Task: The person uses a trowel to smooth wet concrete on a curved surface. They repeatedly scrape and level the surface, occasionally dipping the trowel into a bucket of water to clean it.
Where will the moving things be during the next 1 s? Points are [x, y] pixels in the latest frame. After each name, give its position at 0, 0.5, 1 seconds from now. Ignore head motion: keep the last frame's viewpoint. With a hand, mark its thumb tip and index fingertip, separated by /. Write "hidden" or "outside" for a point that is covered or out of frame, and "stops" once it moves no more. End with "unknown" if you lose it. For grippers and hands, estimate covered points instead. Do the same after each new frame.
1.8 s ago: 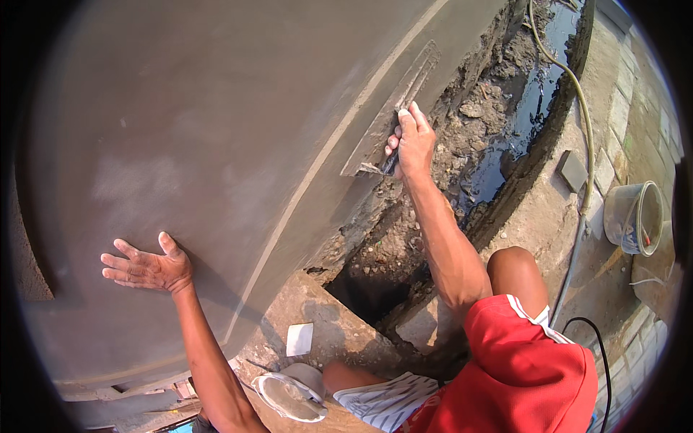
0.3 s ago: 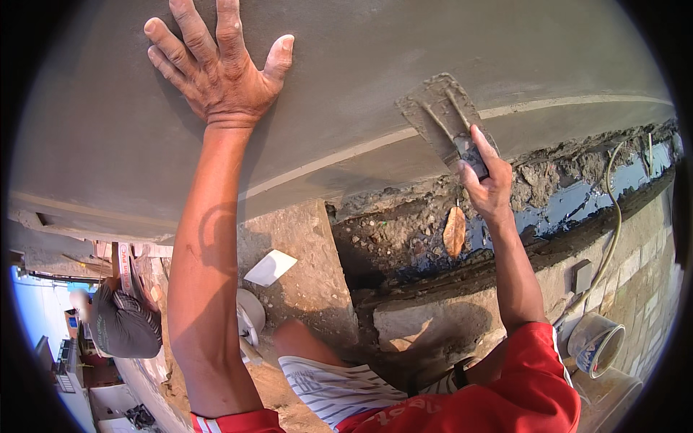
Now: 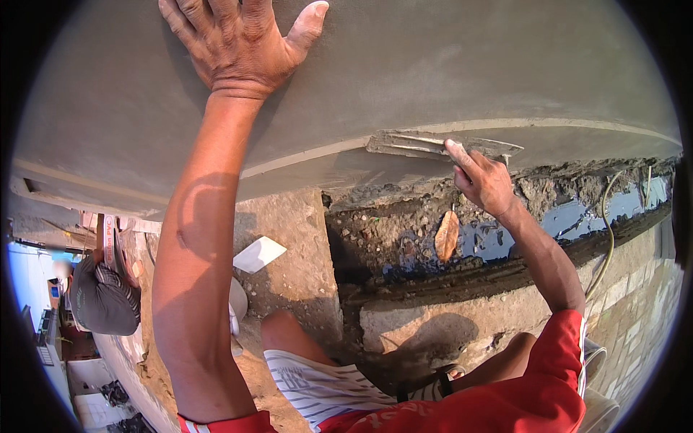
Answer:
rectangular steel finishing trowel: [444, 147] [430, 152] [408, 147]
right hand: [460, 172]/[447, 142] [449, 178]/[431, 149] [428, 176]/[403, 145]

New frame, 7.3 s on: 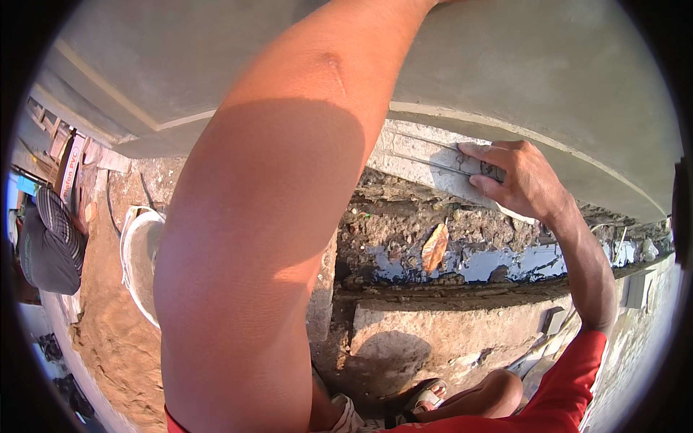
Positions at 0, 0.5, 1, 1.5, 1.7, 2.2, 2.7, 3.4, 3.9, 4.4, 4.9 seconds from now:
rectangular steel finishing trowel: [455, 166] [518, 155] [443, 142] [551, 171] [451, 147] [579, 175] [473, 147] [483, 168] [519, 180] [521, 173] [548, 200]
right hand: [480, 182]/[466, 150] [529, 162]/[520, 136] [443, 139]/[432, 115] [564, 183]/[552, 154] [466, 157]/[450, 130] [585, 182]/[575, 158] [489, 154]/[475, 129] [499, 196]/[487, 158] [527, 199]/[515, 169] [532, 191]/[518, 162] [560, 218]/[543, 189]

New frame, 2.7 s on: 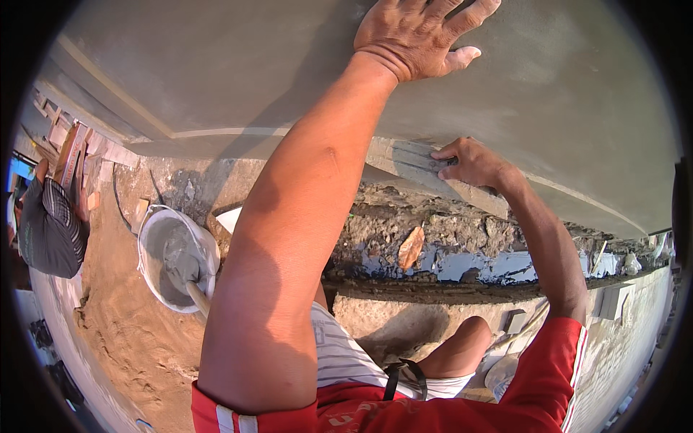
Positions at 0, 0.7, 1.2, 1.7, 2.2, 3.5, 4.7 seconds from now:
rectangular steel finishing trowel: [436, 171] [445, 187] [479, 197] [482, 192] [504, 217] [335, 106] [327, 113]
right hand: [449, 177]/[441, 155] [458, 211]/[448, 180] [486, 214]/[475, 189] [491, 208]/[478, 183] [515, 232]/[500, 207] [357, 111]/[330, 102] [332, 114]/[323, 108]

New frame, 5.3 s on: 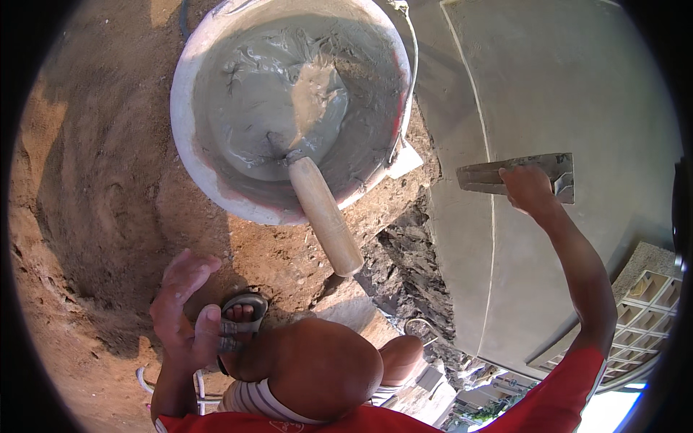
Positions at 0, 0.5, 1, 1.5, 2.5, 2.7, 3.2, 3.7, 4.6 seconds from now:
rectangular steel finishing trowel: [518, 178] [511, 176] [510, 131] [494, 44] [484, 103] [496, 167] [502, 190] [485, 233] [426, 300]
left hand: [216, 307]/[208, 268] [214, 295]/[207, 256] [226, 293]/[221, 256] [229, 290]/[226, 257] [230, 290]/[225, 257] [226, 289]/[223, 258] [247, 289]/[245, 260] [258, 298]/[255, 273] [321, 308]/[308, 273]
right hand: [514, 175]/[501, 160] [506, 174]/[501, 168] [517, 144]/[503, 122] [496, 54]/[480, 34] [484, 106]/[469, 88] [495, 173]/[486, 157] [510, 209]/[499, 191] [484, 242]/[478, 227] [428, 311]/[434, 297]

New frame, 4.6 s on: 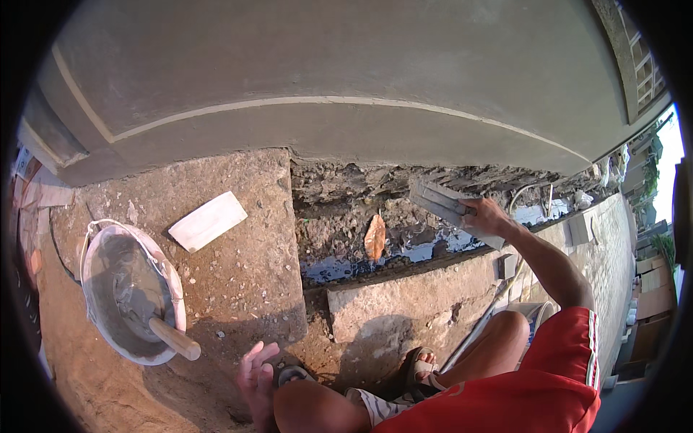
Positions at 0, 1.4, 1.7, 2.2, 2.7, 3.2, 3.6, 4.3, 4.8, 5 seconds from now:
rectangular steel finishing trowel: [457, 210] [420, 151] [421, 152] [434, 138] [461, 155] [443, 144] [470, 146] [472, 138] [475, 156] [443, 150]
left hand: [268, 366]/[258, 343] outside outside unknown
right hand: [469, 218]/[462, 198] [413, 161]/[417, 161] [428, 154]/[423, 155] [442, 145]/[453, 150] [465, 154]/[459, 155] [467, 152]/[466, 154] [474, 149]/[475, 150] [472, 145]/[475, 146] [481, 156]/[475, 154] [454, 152]/[452, 151]

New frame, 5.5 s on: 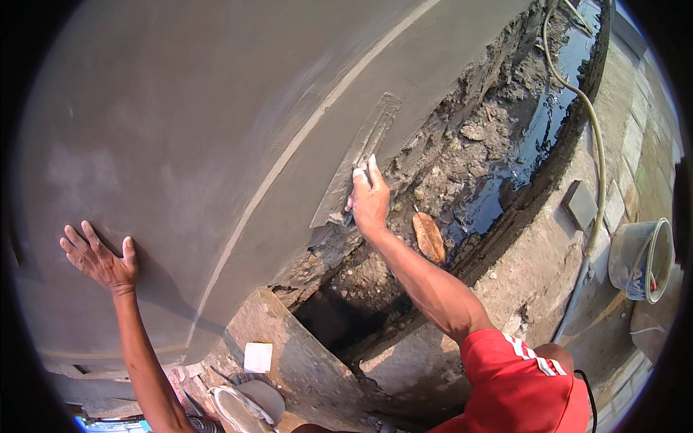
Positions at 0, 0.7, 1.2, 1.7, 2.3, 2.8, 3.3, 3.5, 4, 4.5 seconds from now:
rectangular steel finishing trowel: [356, 165] [394, 93] [427, 69] [437, 82] [387, 120] [406, 169] [503, 10] [523, 210] [523, 275] [517, 270]
right hand: [362, 164]/[375, 149] [399, 99]/[410, 88] [431, 67]/[435, 62] [444, 74]/[440, 80] [401, 111]/[407, 106] [421, 154]/[417, 158] [520, 9]/[502, 10] [540, 203]/[530, 178] [547, 281]/[529, 273] [533, 291]/[528, 259]

